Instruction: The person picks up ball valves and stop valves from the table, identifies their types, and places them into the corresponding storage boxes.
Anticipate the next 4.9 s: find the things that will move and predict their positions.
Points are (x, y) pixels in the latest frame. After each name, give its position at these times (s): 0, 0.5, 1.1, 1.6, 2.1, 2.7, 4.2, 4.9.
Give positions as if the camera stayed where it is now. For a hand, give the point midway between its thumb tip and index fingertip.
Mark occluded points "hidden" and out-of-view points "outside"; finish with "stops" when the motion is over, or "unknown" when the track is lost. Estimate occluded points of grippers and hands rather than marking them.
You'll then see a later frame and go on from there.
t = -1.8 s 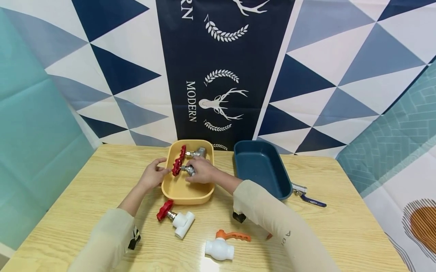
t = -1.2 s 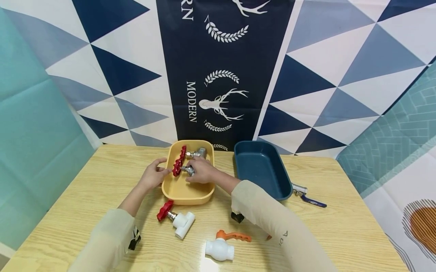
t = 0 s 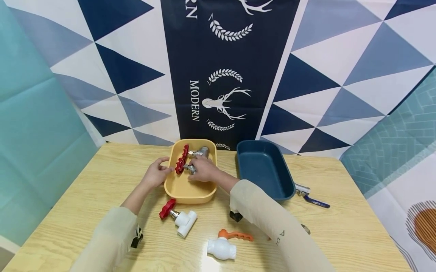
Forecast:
right hand: (196, 173) (196, 172) (198, 173) (198, 173) (198, 172) (195, 166) (200, 170) (200, 183)

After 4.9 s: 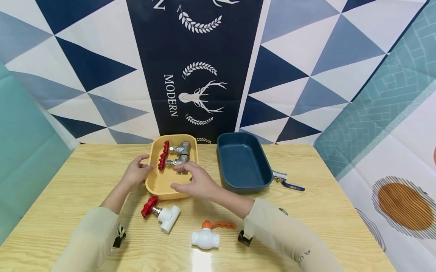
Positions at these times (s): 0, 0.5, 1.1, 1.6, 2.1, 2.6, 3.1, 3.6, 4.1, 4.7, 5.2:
right hand: (179, 178) (177, 192) (174, 205) (171, 212) (169, 214) (164, 217) stops

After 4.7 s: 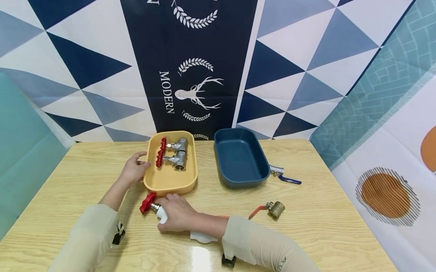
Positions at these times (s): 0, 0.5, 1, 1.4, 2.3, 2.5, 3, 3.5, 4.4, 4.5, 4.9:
white plastic stop valve with red handwheel: (160, 211) (160, 212) (159, 212) (157, 210) (159, 208) (159, 207) (163, 206) (164, 202) (164, 196) (164, 195) (166, 190)
right hand: (165, 215) (164, 216) (163, 217) (161, 215) (163, 213) (164, 214) (167, 210) (168, 208) (168, 201) (169, 200) (172, 196)

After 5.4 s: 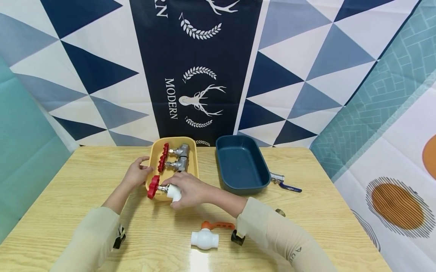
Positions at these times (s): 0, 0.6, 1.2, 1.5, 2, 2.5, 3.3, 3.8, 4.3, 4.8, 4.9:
white plastic stop valve with red handwheel: (170, 190) (170, 189) (172, 184) (173, 183) (172, 181) stops
right hand: (174, 195) (175, 194) (178, 189) (178, 188) (178, 187) stops

